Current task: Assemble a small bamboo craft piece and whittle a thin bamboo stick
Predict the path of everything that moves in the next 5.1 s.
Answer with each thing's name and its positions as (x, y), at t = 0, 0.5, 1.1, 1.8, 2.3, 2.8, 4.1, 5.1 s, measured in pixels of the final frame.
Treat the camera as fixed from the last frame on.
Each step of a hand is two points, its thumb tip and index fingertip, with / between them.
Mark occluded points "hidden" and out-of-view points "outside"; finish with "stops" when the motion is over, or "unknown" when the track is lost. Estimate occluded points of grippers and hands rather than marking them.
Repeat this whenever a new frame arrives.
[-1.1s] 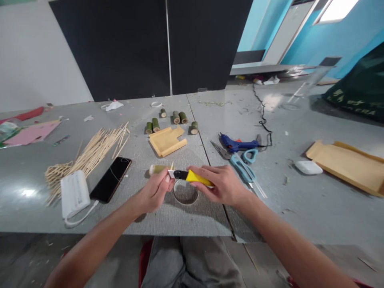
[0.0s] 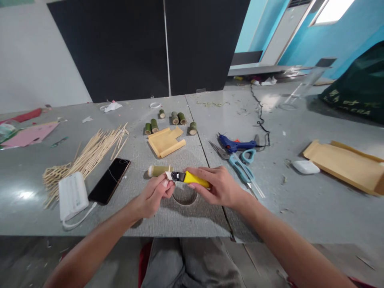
yellow utility knife: (190, 178) (192, 176) (190, 179) (191, 176) (190, 176) (213, 154) (191, 177) (235, 136)
thin bamboo stick: (168, 174) (165, 172) (168, 174) (167, 170) (167, 172) (168, 173) (167, 171) (180, 182)
left hand: (169, 177)/(163, 191) (165, 172)/(162, 186) (168, 177)/(165, 190) (166, 173)/(165, 186) (168, 175)/(162, 187) (169, 176)/(163, 190) (168, 172)/(160, 183) (178, 185)/(168, 195)
right hand: (189, 184)/(183, 170) (194, 182)/(186, 167) (190, 185)/(183, 172) (192, 182)/(186, 168) (191, 182)/(186, 169) (211, 158)/(208, 146) (191, 182)/(186, 169) (228, 140)/(227, 137)

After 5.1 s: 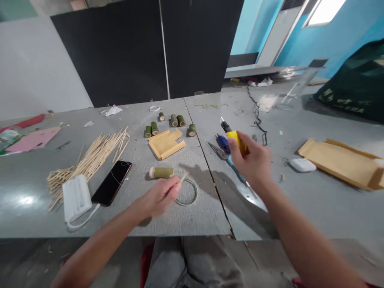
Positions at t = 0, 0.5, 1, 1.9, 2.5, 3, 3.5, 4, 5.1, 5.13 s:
yellow utility knife: (232, 137) (189, 175) (187, 173) (190, 175) (190, 175) (197, 160) (190, 176) stops
thin bamboo stick: (180, 182) (169, 170) (167, 169) (168, 172) (168, 171) (173, 177) (169, 171) stops
left hand: (179, 185)/(169, 194) (168, 173)/(164, 184) (168, 171)/(162, 183) (169, 174)/(164, 186) (168, 172)/(164, 185) (174, 178)/(168, 191) (169, 173)/(167, 186) (170, 177)/(165, 192) (171, 176)/(165, 187) (170, 176)/(165, 187)
right hand: (225, 141)/(225, 137) (190, 181)/(186, 170) (189, 177)/(186, 166) (190, 179)/(186, 168) (190, 181)/(184, 168) (198, 166)/(195, 157) (190, 181)/(185, 171) (190, 185)/(183, 171) (191, 183)/(187, 170) (191, 183)/(186, 170)

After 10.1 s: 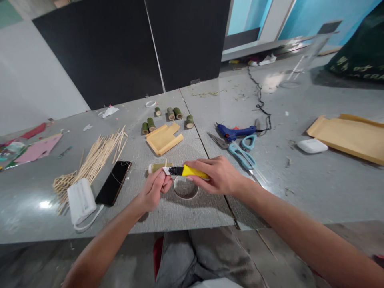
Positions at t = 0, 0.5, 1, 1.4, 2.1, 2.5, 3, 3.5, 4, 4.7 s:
yellow utility knife: (187, 171) (202, 150) (188, 172) (206, 145) (190, 172) (205, 137) (188, 169) (186, 165) (192, 167) (208, 143)
right hand: (189, 178)/(184, 165) (202, 154)/(198, 145) (190, 178)/(184, 165) (199, 154)/(198, 145) (191, 177)/(186, 164) (202, 144)/(204, 141) (190, 176)/(185, 163) (185, 168)/(184, 157) (192, 174)/(186, 160) (205, 148)/(203, 139)

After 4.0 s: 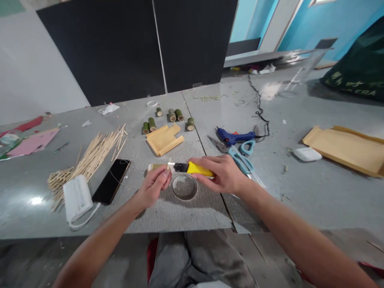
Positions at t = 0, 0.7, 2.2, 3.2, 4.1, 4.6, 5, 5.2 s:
yellow utility knife: (193, 168) (209, 145) (189, 169) (195, 158) (194, 166) (190, 171) (190, 167) (218, 142)
thin bamboo stick: (168, 168) (171, 169) (167, 166) (179, 173) (173, 168) (169, 169) (169, 166) (173, 169)
left hand: (167, 170)/(164, 184) (171, 174)/(165, 187) (169, 171)/(162, 181) (179, 177)/(173, 187) (174, 169)/(175, 182) (169, 168)/(168, 182) (168, 167)/(166, 181) (170, 170)/(169, 183)
right hand: (193, 175)/(187, 162) (206, 151)/(204, 141) (190, 175)/(184, 162) (183, 166)/(183, 167) (189, 170)/(193, 170) (188, 177)/(193, 170) (188, 171)/(196, 168) (207, 146)/(215, 148)

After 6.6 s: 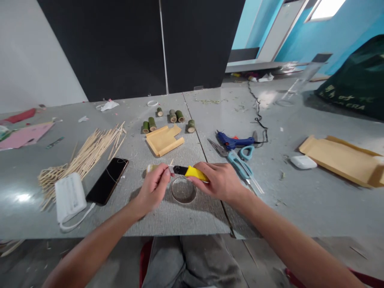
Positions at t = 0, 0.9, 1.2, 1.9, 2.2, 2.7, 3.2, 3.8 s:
yellow utility knife: (191, 172) (190, 171) (217, 149) (206, 151) (192, 171) (190, 172) (199, 162) (200, 162)
thin bamboo stick: (169, 166) (167, 165) (172, 168) (177, 177) (170, 166) (170, 166) (167, 163) (180, 175)
left hand: (169, 170)/(168, 181) (167, 168)/(167, 181) (171, 170)/(172, 185) (174, 177)/(171, 189) (169, 169)/(171, 180) (169, 171)/(166, 182) (168, 165)/(169, 177) (179, 176)/(181, 191)
right hand: (188, 177)/(196, 172) (187, 177)/(194, 172) (209, 152)/(213, 153) (202, 156)/(209, 158) (189, 176)/(195, 171) (188, 175)/(195, 171) (194, 165)/(201, 171) (188, 172)/(184, 170)

